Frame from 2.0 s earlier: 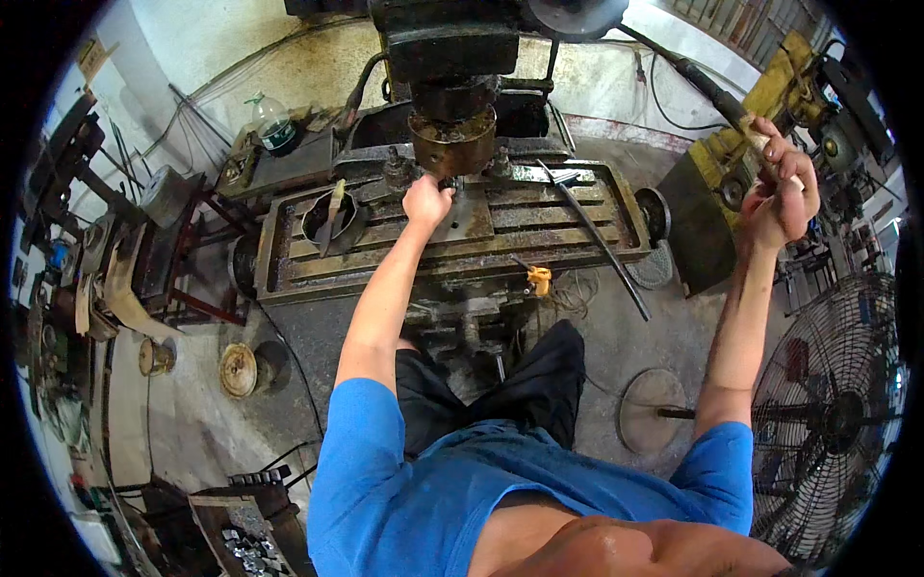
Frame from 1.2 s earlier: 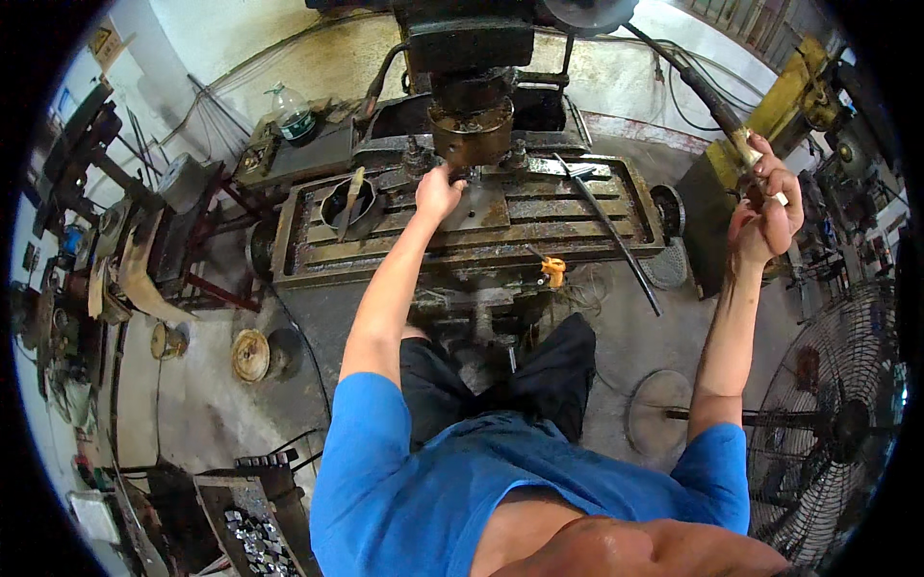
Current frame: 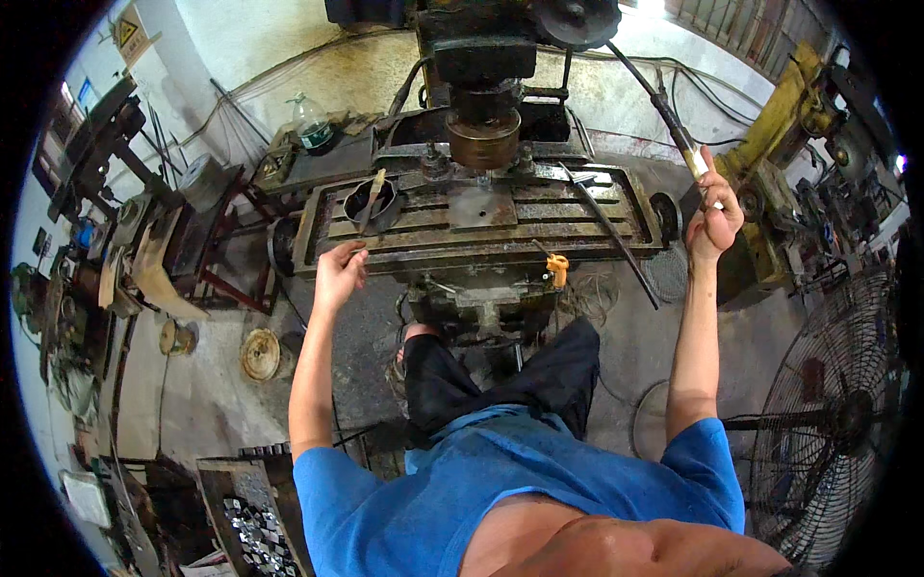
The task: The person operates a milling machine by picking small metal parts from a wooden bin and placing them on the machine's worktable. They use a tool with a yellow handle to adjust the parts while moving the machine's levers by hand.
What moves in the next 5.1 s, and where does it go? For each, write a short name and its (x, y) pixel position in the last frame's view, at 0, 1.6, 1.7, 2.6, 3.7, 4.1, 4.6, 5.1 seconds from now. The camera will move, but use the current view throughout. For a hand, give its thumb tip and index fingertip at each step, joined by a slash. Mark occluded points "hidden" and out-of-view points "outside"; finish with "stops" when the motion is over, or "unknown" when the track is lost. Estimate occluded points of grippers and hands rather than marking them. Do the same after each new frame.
yellow air blow gun: (557, 268) (557, 268) (557, 268) (569, 267) (371, 379) (376, 385) (522, 228) (536, 230)
machine feed lever with pale grip: (684, 144) (746, 79) (749, 74) hidden hidden hidden hidden hidden
small square metal block: hidden hidden hidden (214, 439) (300, 385) (312, 379) (336, 334) (427, 246)
left hand: (366, 252)/(365, 245) (272, 498)/(277, 499) (272, 496)/(277, 497) (206, 451)/(207, 440) (308, 388)/(293, 381) (320, 385)/(306, 377) (353, 336)/(332, 327) (447, 247)/(431, 248)
right hand: (711, 206)/(708, 205) (788, 101)/(770, 102) (794, 90)/(773, 87) (565, 286)/(558, 276) (401, 392)/(404, 378) (409, 397)/(409, 380) (532, 259)/(542, 251) (552, 254)/(560, 258)

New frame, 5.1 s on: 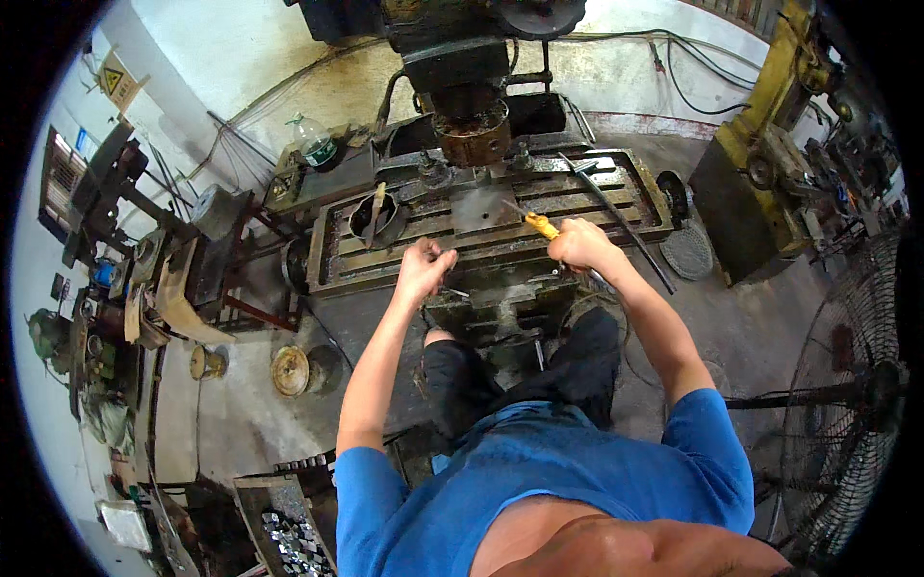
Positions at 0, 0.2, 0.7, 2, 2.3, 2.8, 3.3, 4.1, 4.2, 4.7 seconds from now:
yellow air blow gun: (541, 225) (555, 248) (566, 246) (566, 261) stops
machine feed lever with pale grip: hidden hidden (743, 15) (725, 86) (721, 85) (717, 102) (710, 88) (703, 93) (703, 97) (696, 111)
wooden-handled oil brush: (377, 206) (377, 206) (377, 206) (377, 206) (377, 206) (377, 206) (377, 206) (460, 180) (463, 180) (473, 190)
small square metal block: (435, 254) (467, 204) (482, 199) (477, 182) (474, 182) (478, 180) hidden hidden hidden hidden
left hand: (454, 252)/(438, 255) (478, 210)/(460, 208) (482, 208)/(478, 197) (484, 188)/(465, 194) (483, 188)/(465, 192) (484, 187)/(464, 193) (385, 228)/(365, 211) (447, 184)/(445, 181) (453, 183)/(451, 181) (455, 197)/(455, 193)
right hand: (560, 248)/(569, 251) (579, 273)/(587, 272) (569, 262)/(562, 256) (764, 138)/(756, 124) (756, 137)/(752, 126) (741, 160)/(744, 147) (743, 153)/(745, 143) (736, 152)/(739, 146) (736, 155)/(738, 149) (725, 170)/(726, 166)

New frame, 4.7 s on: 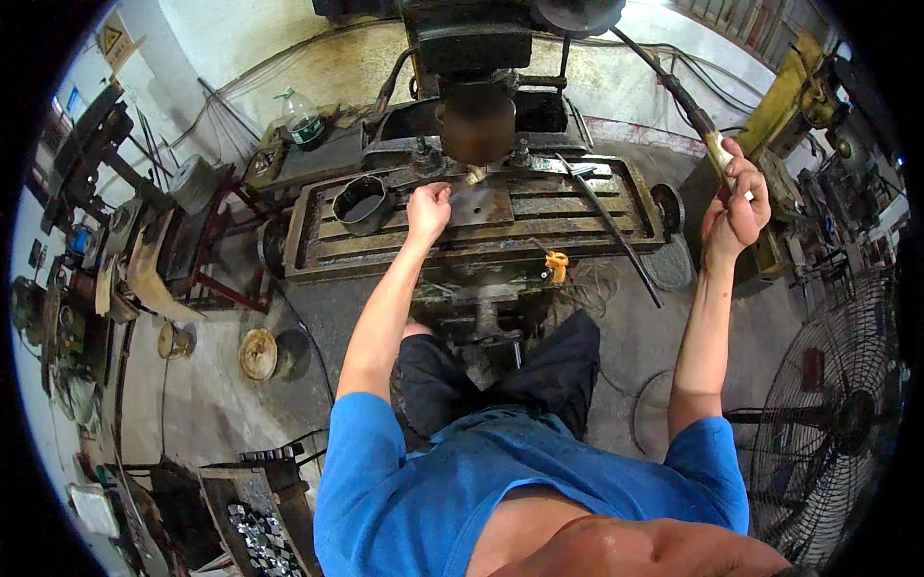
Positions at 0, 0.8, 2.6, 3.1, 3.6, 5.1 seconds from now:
yellow air blow gun: (557, 265) (557, 265) (557, 265) (552, 261) (582, 270) (397, 380)
machine feed lever with pale grip: (706, 131) (694, 138) hidden (748, 8) stops
wooden-handled oil brush: (465, 183) (477, 188) (438, 180) (361, 188) (363, 195) (363, 195)
left hand: (446, 189)/(446, 184) (450, 198)/(450, 192) (409, 198)/(407, 193) (359, 214)/(355, 205) (312, 240)/(306, 229) (298, 376)/(294, 360)
right hand: (735, 195)/(736, 191) (720, 201)/(716, 201) unknown

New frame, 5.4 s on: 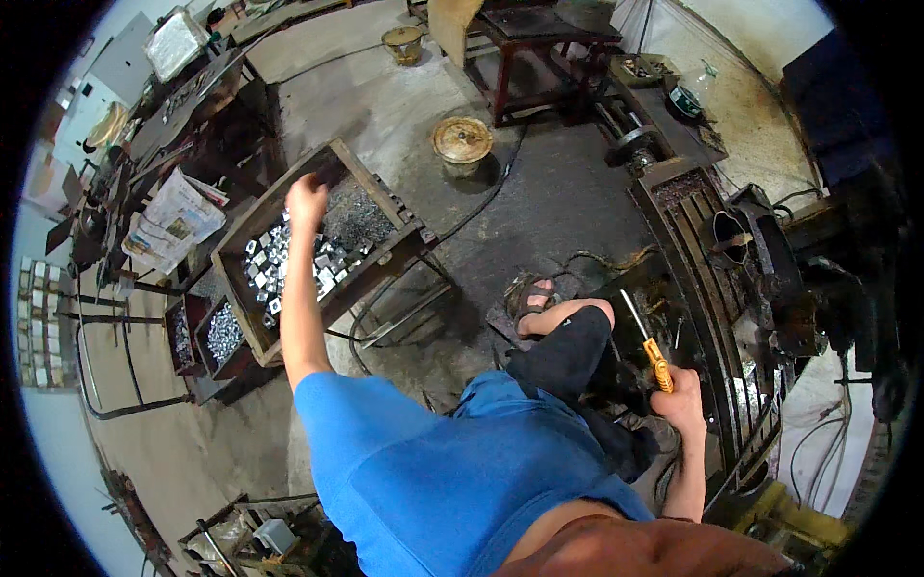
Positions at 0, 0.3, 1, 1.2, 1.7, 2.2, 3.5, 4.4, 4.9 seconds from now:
yellow air blow gun: (657, 362) (643, 351) (637, 361) (621, 346) (728, 406) (754, 416) (722, 426) stops
small square metal block: hidden hidden (306, 187) (423, 165) (712, 302) (742, 318) (755, 319) hidden hidden
left hand: (329, 186)/(323, 174) (300, 193)/(284, 200) (307, 182)/(304, 179) (421, 165)/(427, 156) (716, 298)/(712, 298) (745, 324)/(737, 316) (751, 326)/(750, 310) (750, 293)/(757, 277) (711, 247)/(722, 228)
right hand: (657, 394)/(664, 383) (647, 384)/(651, 369) (640, 391)/(640, 368) (629, 380)/(630, 359) (708, 431)/(710, 429) (731, 430)/(727, 427) unknown

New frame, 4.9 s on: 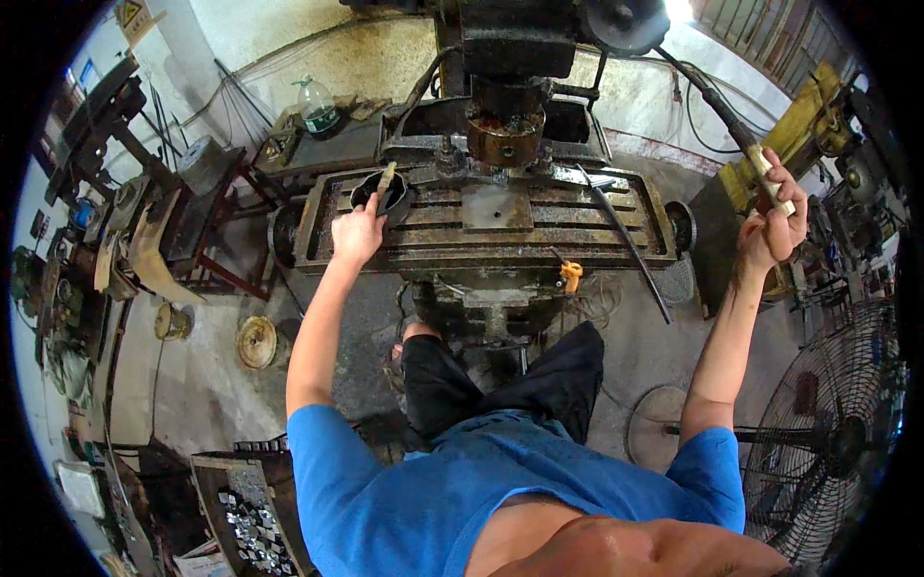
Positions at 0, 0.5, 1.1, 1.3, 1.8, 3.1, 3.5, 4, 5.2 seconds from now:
yellow air blow gun: (570, 276) (570, 276) (570, 276) (570, 276) (570, 276) (570, 276) (570, 276) (570, 276) (532, 225)
machine feed lever with pale grip: (746, 143) (745, 146) (740, 154) (735, 157) (724, 165) (751, 141) (776, 94) (787, 49) (787, 49)
wooden-handled oil brush: (384, 183) (445, 189) (484, 180) (495, 183) (504, 191) (501, 181) (495, 180) (390, 178) (380, 187)
left hand: (382, 217)/(372, 194) (420, 201)/(421, 198) (469, 184)/(469, 181) (469, 193)/(469, 190) (480, 201)/(479, 197) (484, 196)/(480, 191) (477, 190)/(477, 185) (383, 198)/(380, 192) (278, 298)/(276, 299)
right hand: (771, 212)/(778, 195) (768, 213)/(775, 198) (758, 221)/(766, 209) (753, 223)/(758, 215) (738, 232)/(742, 226) (782, 191)/(778, 189) (826, 120)/(814, 108) (711, 244)/(712, 227) (548, 247)/(556, 242)

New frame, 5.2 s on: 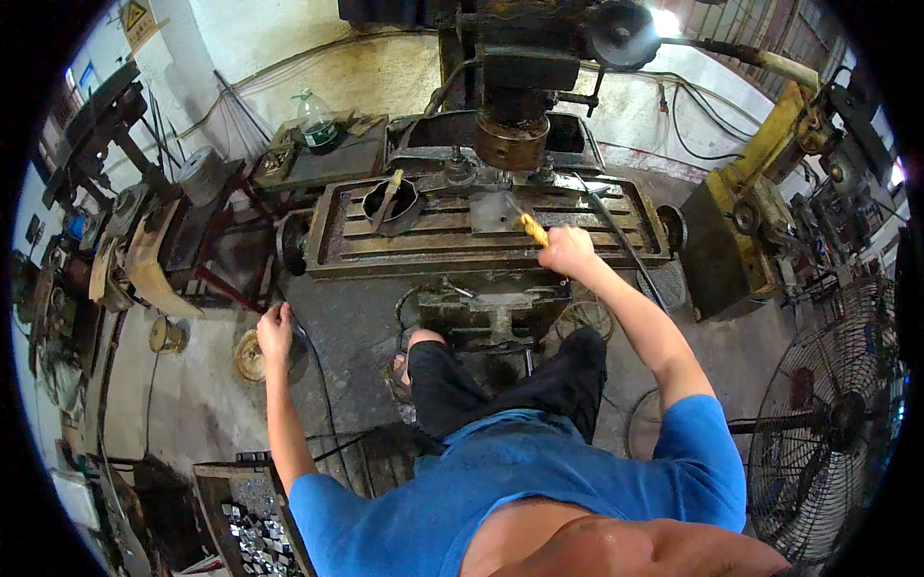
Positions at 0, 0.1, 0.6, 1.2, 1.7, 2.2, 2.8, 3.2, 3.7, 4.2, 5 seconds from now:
yellow air blow gun: (534, 229) (530, 208) (546, 234) (413, 393) (422, 372) (424, 371) (437, 372) (467, 348) (502, 307) (562, 238) (571, 276)
small square metal block: hidden hidden hidden hidden hidden hidden (193, 441) (276, 301) (408, 262) (499, 194) (498, 187)
left hand: (286, 303)/(283, 306) (287, 310)/(284, 314) (342, 320)/(338, 303) (325, 367)/(323, 353) (225, 504)/(229, 519) (234, 496)/(230, 502) (196, 440)/(194, 438) (286, 305)/(277, 290) (424, 269)/(406, 257) (507, 207)/(489, 201) (502, 199)/(497, 188)
right hand: (550, 249)/(557, 245) (542, 231)/(550, 226) (562, 263)/(569, 257) (453, 391)/(452, 376) (458, 380)/(443, 364) (458, 377)/(443, 360) (469, 377)/(451, 359) (499, 364)/(487, 344) (532, 331)/(529, 320) (578, 259)/(583, 258) (582, 294)/(582, 284)

